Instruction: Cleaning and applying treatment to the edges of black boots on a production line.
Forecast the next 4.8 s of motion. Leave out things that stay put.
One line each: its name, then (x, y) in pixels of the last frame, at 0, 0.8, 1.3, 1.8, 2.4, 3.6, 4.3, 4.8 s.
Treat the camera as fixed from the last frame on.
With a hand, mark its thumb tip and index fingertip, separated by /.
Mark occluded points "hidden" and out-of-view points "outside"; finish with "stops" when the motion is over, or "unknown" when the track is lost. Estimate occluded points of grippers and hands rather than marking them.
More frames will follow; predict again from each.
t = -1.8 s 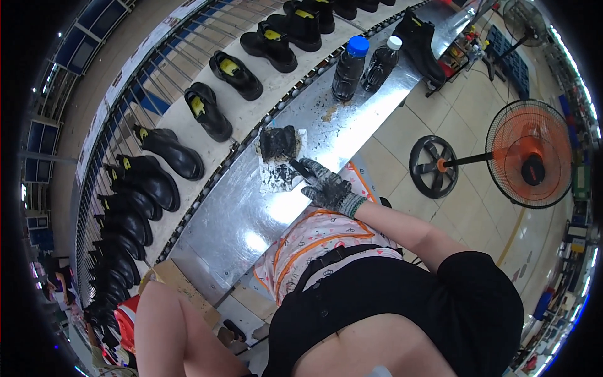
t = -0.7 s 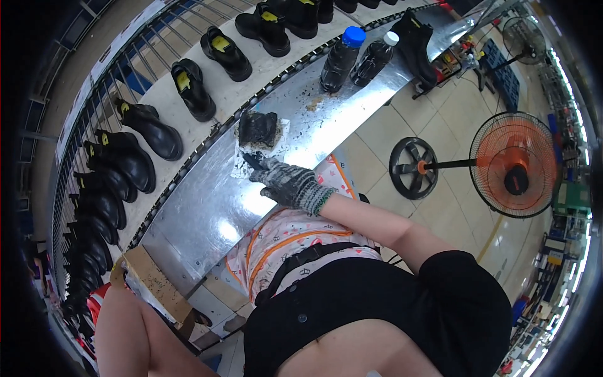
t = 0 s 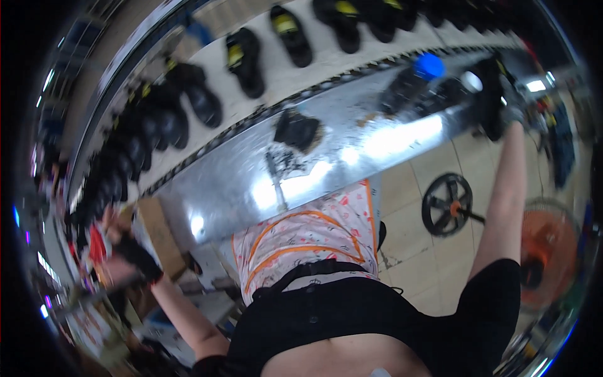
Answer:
syringe applicator with black liquid: (275, 177) (275, 177) (287, 170) (300, 163) (336, 179) (333, 176) (335, 175) (323, 171)
black ankle boot: (492, 94) (434, 201) (255, 194) (249, 183) (206, 192) (209, 195) (213, 188) (214, 188)
left hand: (108, 229)/(106, 210) (188, 203)/(196, 198) (208, 143)/(209, 141) (190, 141)/(214, 148) (142, 233)/(177, 206) (150, 222)/(163, 206) (147, 226)/(161, 203) (187, 212)/(164, 203)
right hand: (498, 78)/(513, 74) (465, 192)/(467, 180) (237, 192)/(244, 164) (300, 194)/(300, 168) (338, 184)/(349, 155) (337, 179)/(342, 156) (338, 181)/(346, 160) (323, 184)/(331, 163)

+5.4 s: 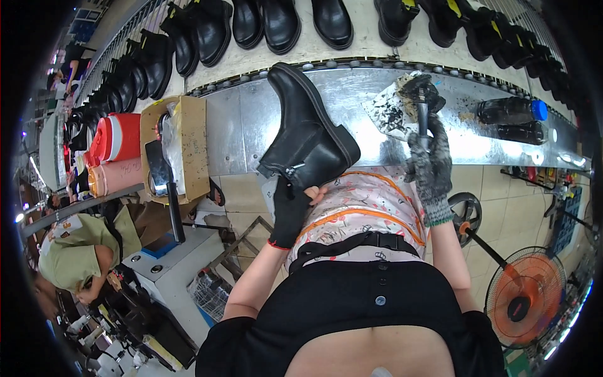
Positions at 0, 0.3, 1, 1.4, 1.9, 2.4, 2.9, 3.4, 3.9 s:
syringe applicator with black liquid: (423, 127) (426, 150) (433, 148) (363, 99) (339, 90) (341, 85) (394, 120) (434, 155) (421, 132)
black ankle boot: (307, 137) (306, 137) (313, 138) (316, 138) (317, 138) (320, 138) (314, 138) (308, 137) (315, 115)
left hand: (315, 187)/(304, 168) (314, 185)/(309, 171) (316, 186)/(311, 167) (323, 194)/(314, 175) (325, 196)/(319, 180) (327, 197)/(319, 179) (320, 194)/(317, 178) (300, 165)/(318, 163) (306, 151)/(315, 141)
right hand: (416, 144)/(430, 118) (426, 157)/(435, 140) (432, 160)/(435, 153) (379, 137)/(366, 101) (362, 118)/(336, 89) (362, 91)/(351, 84) (419, 141)/(400, 111) (415, 163)/(427, 144) (407, 138)/(413, 135)

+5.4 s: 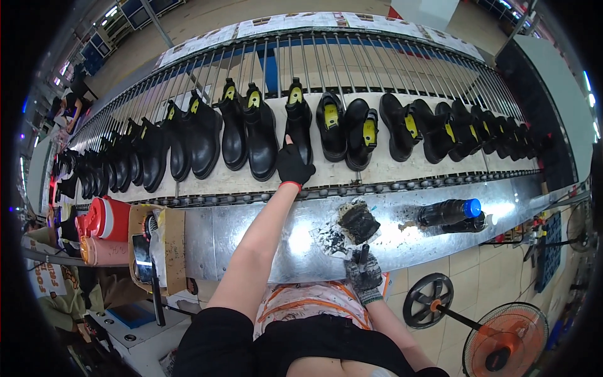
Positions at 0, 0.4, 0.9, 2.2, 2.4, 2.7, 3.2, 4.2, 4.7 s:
syringe applicator with black liquid: (364, 258) (366, 255) (369, 256) (373, 245) (375, 244) (371, 248) (364, 265) (297, 253) (292, 254)
black ankle boot: (299, 121) (299, 121) (299, 130) (276, 204) (256, 238) (253, 249) (251, 247) (256, 251) (257, 251)
left hand: (312, 167)/(285, 136) (343, 140)/(320, 114) (336, 137)/(326, 119) (275, 225)/(262, 204) (268, 266)/(240, 243) (230, 238)/(233, 222) (202, 201)/(229, 227) (202, 238)/(234, 260) (208, 244)/(236, 260)
right hand: (347, 264)/(358, 249) (348, 261)/(365, 244) (349, 263)/(365, 245) (357, 252)/(361, 249) (361, 252)/(363, 249) (360, 264)/(373, 241) (361, 269)/(373, 251) (324, 281)/(293, 260) (313, 282)/(296, 261)

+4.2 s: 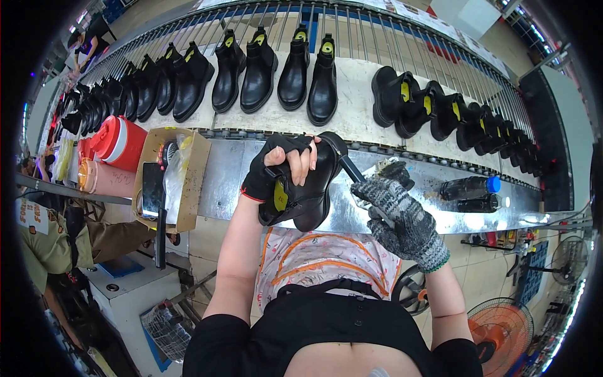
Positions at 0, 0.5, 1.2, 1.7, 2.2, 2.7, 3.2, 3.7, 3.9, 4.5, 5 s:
syringe applicator with black liquid: (363, 184) (362, 181) (357, 182) (315, 189) (322, 198) (346, 211) (357, 208) (363, 202) (361, 203) (366, 226) (386, 240)
black ankle boot: (306, 184) (309, 183) (297, 180) (271, 171) (267, 169) (273, 163) (281, 167) (295, 190) (303, 198) (319, 202) (326, 194)
left hand: (276, 144)/(292, 183) (282, 151)/(293, 183) (261, 138)/(282, 178) (206, 130)/(236, 158) (199, 130)/(227, 152) (210, 114)/(240, 126) (250, 132)/(238, 122) (272, 194)/(234, 178) (282, 219)/(251, 192) (308, 236)/(307, 218) (311, 214)/(315, 208)
right hand: (381, 218)/(361, 189) (378, 214)/(366, 189) (376, 215)/(358, 189) (330, 209)/(313, 192) (335, 207)/(323, 203) (362, 208)/(346, 206) (393, 194)/(361, 198) (390, 191)/(366, 194) (367, 202)/(362, 197) (374, 230)/(365, 221) (401, 260)/(385, 247)

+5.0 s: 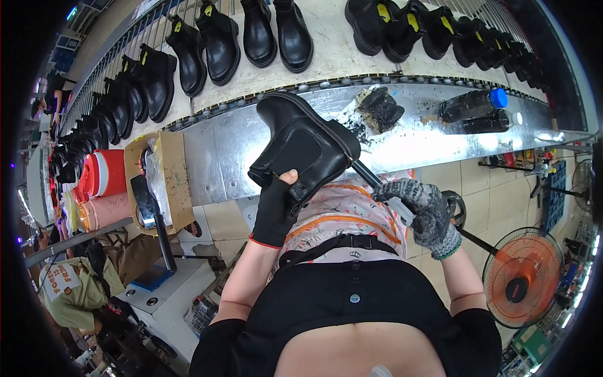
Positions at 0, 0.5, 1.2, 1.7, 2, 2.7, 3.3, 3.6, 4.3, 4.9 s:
syringe applicator with black liquid: (380, 188) (382, 147) (380, 151) (381, 156) (379, 159) (404, 137) (396, 162) (406, 154) (361, 141) (355, 142)
black ankle boot: (303, 146) (287, 129) (331, 22) (346, 18) stops
black ankle boot: (294, 35) (294, 35) (294, 35) (294, 35) (291, 37) (270, 144) (268, 143) (277, 148) (289, 146) (289, 148)
left hand: (291, 174)/(299, 164) (258, 151)/(283, 140) (323, 23)/(311, 9) (300, 12)/(275, 8) (301, 26)/(272, 22) (256, 122)/(247, 113) (207, 83)/(253, 105) (195, 195)/(264, 167) (202, 209)/(271, 174) (195, 210)/(273, 175)
right hand: (400, 211)/(383, 194) (375, 176)/(387, 149) (366, 160)/(373, 146) (369, 168)/(381, 143) (365, 170)/(374, 148) (384, 153)/(395, 138) (396, 170)/(404, 148) (405, 160)/(417, 143) (391, 188)/(366, 156) (391, 182)/(369, 154)

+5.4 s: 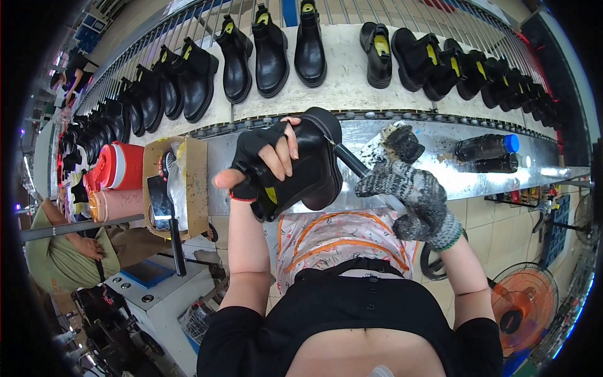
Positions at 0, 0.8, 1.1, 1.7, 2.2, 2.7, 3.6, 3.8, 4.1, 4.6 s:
syringe applicator with black liquid: (365, 173) (347, 184) (352, 189) (370, 181) (373, 167) (361, 187) (388, 223) (386, 225) (400, 198) (410, 179)
black ankle boot: (300, 165) (271, 148) (271, 146) (284, 144) (307, 166) (317, 172) (321, 170) (318, 166) (317, 160) (361, 58)
left hand: (201, 189)/(278, 179) (184, 125)/(228, 127) (186, 119)/(229, 120) (243, 114)/(224, 108) (293, 174)/(253, 162) (308, 214)/(287, 181) (321, 209)/(312, 188) (314, 201)/(316, 184) (308, 195)/(312, 173) (358, 54)/(348, 51)
right hand: (381, 224)/(373, 186) (356, 191)/(344, 188) (361, 189)/(349, 189) (401, 163)/(369, 172) (374, 167)/(373, 158) (367, 189)/(360, 180) (404, 238)/(389, 225) (396, 245)/(385, 232) (401, 211)/(405, 192) (409, 182)/(405, 176)

